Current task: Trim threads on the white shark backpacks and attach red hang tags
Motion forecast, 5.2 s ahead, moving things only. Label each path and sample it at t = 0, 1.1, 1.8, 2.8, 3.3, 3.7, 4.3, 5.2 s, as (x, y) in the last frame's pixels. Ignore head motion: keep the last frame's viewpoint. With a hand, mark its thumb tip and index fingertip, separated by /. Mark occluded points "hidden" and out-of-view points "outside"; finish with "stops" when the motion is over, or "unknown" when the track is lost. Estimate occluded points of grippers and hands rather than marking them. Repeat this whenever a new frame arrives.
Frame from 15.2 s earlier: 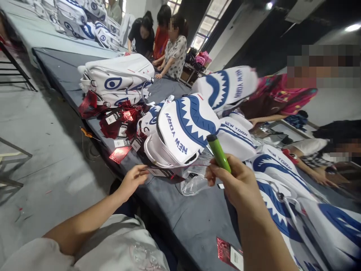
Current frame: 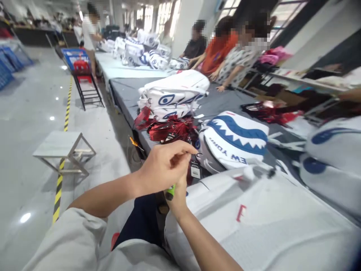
green pen-shaped thread trimmer: (170, 191) hidden hidden outside outside outside outside outside
red foil hang tag: (194, 170) outside outside outside outside outside outside outside
left hand: (185, 155)/(196, 149) outside outside outside outside outside outside outside
right hand: (161, 172)/(173, 160) outside outside outside outside outside/(338, 269) outside outside

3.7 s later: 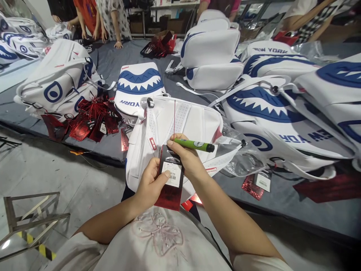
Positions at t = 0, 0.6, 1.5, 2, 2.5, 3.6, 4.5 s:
green pen-shaped thread trimmer: (193, 145) (196, 146) (208, 147) (206, 147) (201, 145) (178, 131) (246, 183)
white shark backpack: (172, 139) (172, 139) (172, 139) (172, 139) (172, 139) (172, 139) (168, 155)
red foil hang tag: (170, 178) (172, 179) (178, 184) (176, 184) (174, 182) (121, 131) hidden
left hand: (172, 170)/(167, 167) (173, 172)/(168, 169) (175, 184)/(170, 183) (175, 182)/(169, 180) (173, 180)/(168, 178) (120, 121)/(121, 119) (181, 135)/(190, 131)
right hand: (168, 141)/(173, 139) (170, 142)/(175, 141) (172, 144)/(176, 144) (171, 143)/(175, 143) (169, 143)/(173, 143) (156, 119)/(161, 120) (223, 159)/(223, 162)

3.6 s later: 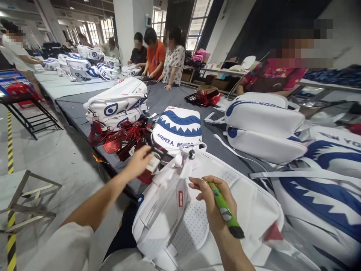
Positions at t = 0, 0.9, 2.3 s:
green pen-shaped thread trimmer: (225, 209) outside outside
white shark backpack: (206, 211) (207, 229) (208, 211)
left hand: (154, 155)/(155, 152) (220, 207)/(236, 210) (242, 248)/(235, 254)
right hand: (200, 179)/(202, 179) outside outside

